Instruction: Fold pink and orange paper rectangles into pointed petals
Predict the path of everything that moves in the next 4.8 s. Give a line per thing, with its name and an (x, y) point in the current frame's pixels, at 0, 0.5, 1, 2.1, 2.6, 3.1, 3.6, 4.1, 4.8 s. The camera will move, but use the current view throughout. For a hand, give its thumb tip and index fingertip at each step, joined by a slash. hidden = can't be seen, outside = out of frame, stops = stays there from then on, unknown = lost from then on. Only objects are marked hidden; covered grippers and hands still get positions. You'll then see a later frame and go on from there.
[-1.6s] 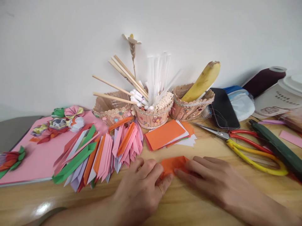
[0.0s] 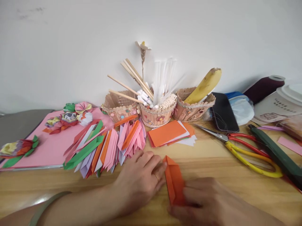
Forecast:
orange paper petal: (174, 181) (174, 184) (171, 175) (169, 175) (169, 171) (168, 169) (168, 169) (165, 164) (168, 164)
left hand: (167, 174)/(166, 163) (170, 183)/(169, 176) (160, 167)/(162, 167) (154, 178)/(156, 178) (156, 170)/(157, 176) (156, 168)/(155, 173) (155, 166)/(154, 172) (161, 169)/(166, 168) (157, 183)/(166, 169)
right hand: (188, 215)/(179, 225) (185, 173)/(181, 174) (179, 177)/(173, 163) (184, 183)/(187, 183) (182, 176)/(183, 180) (180, 167)/(184, 177) (182, 167)/(183, 174) (185, 178)/(167, 166) (181, 190)/(167, 161)

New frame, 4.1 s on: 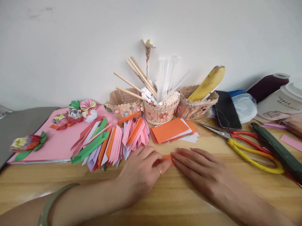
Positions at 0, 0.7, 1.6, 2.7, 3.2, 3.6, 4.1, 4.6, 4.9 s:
left hand: (165, 164)/(169, 163) (161, 177)/(169, 164) (161, 178)/(167, 166) (162, 182)/(168, 170) (159, 181)/(165, 172) (161, 183)/(164, 177) (164, 171)/(163, 171) (163, 163)/(162, 168) (162, 160)/(160, 166)
right hand: (188, 173)/(171, 162) (184, 185)/(170, 157) (184, 183)/(170, 158) (186, 156)/(187, 164) (188, 155)/(189, 158) (186, 157)/(188, 158) (180, 170)/(172, 168) (181, 169)/(177, 173) (178, 160)/(180, 167)

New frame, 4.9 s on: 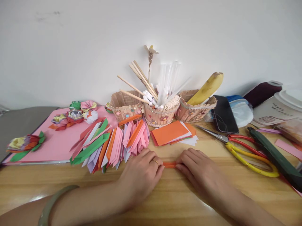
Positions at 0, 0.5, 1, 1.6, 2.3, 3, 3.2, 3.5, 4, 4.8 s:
orange paper petal: (169, 164) (169, 165) (172, 165) (171, 165) (169, 169) (151, 138) (144, 138) stops
orange paper rectangle: hidden hidden hidden hidden hidden (169, 134) (169, 134) (169, 134) (165, 139) (173, 149)
left hand: (162, 162)/(160, 168) (157, 160)/(159, 163) (159, 170)/(165, 160) (151, 175)/(157, 161) (155, 175)/(159, 162) (151, 158)/(156, 147) (139, 147)/(145, 135) (152, 152)/(153, 137) (142, 147)/(146, 141) (166, 165)/(162, 154)
right hand: (177, 163)/(179, 170) (176, 159)/(178, 165) (177, 158)/(181, 163) (185, 158)/(186, 164) (175, 170)/(174, 169) (182, 164)/(176, 162) (182, 164)/(175, 163) (184, 162)/(177, 161) (182, 154)/(176, 144) (194, 156)/(179, 146)

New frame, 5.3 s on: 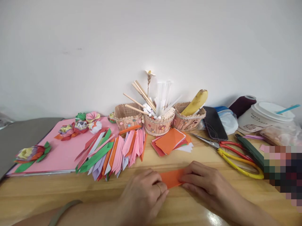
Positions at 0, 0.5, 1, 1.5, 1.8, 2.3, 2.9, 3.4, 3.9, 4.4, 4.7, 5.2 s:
orange paper rectangle: (172, 178) (173, 180) (173, 180) (173, 179) (174, 178) (173, 167) (166, 171) (165, 170) (166, 172) (166, 172) (171, 179) (176, 185)
left hand: (166, 185)/(166, 192) (158, 181)/(164, 179) (157, 181)/(161, 184) (156, 179)/(160, 186) (157, 179)/(161, 187) (169, 185)/(176, 176) (158, 200)/(160, 183) (159, 198)/(161, 183) (156, 201)/(158, 185) (158, 205)/(157, 185) (165, 195)/(173, 186) (166, 186)/(172, 174)
right hand: (184, 183)/(180, 186) (184, 175)/(189, 182) (184, 175)/(186, 179) (183, 174)/(187, 180) (182, 173)/(189, 176) (190, 179)/(179, 173) (185, 183)/(173, 168) (174, 207)/(161, 180) (191, 171)/(179, 163) (180, 167)/(176, 159) (188, 171)/(186, 173) (193, 194)/(186, 194)

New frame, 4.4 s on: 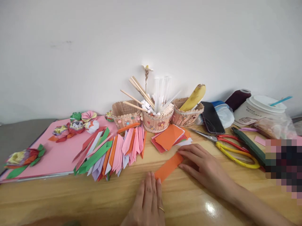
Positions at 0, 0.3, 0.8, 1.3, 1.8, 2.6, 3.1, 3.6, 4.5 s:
orange paper rectangle: (168, 168) (173, 174) (179, 180) (174, 174) (173, 183) (185, 180) (182, 172) (180, 167) (177, 165)
left hand: (161, 201)/(159, 181) (168, 191)/(175, 182) (168, 182)/(174, 169) (168, 185)/(173, 190) (168, 178)/(171, 177) (173, 192)/(176, 191) (174, 195)/(176, 189) (170, 194)/(174, 186) (172, 192)/(174, 185)
right hand: (181, 162)/(177, 154) (189, 166)/(187, 168) (196, 187)/(188, 188) (201, 184)/(186, 182) (186, 183)/(173, 180) (193, 185)/(187, 193) (189, 181)/(185, 186) (186, 182)/(179, 183) (182, 173)/(183, 182)

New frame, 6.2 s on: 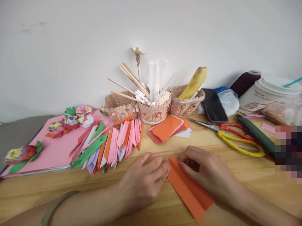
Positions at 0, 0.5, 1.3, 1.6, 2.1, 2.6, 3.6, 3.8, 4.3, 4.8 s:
orange paper rectangle: (189, 188) (187, 186) (186, 188) (186, 189) (186, 190) (185, 190) (181, 181) (177, 161) (176, 160) (175, 160)
left hand: (166, 176)/(170, 169) (166, 173)/(171, 165) (167, 172)/(168, 169) (166, 174)/(169, 170) (169, 177)/(174, 168) (168, 175)/(172, 168) (166, 174)/(174, 165) (169, 184)/(175, 177) (169, 179)/(169, 177) (168, 180)/(169, 177)
right hand: (183, 160)/(184, 168) (182, 158)/(184, 165) (182, 172)/(178, 171) (183, 175)/(178, 174) (182, 175)/(178, 173) (181, 170)/(172, 167) (191, 186)/(195, 199) (185, 171)/(187, 179) (182, 170)/(182, 178) (182, 168)/(184, 176)

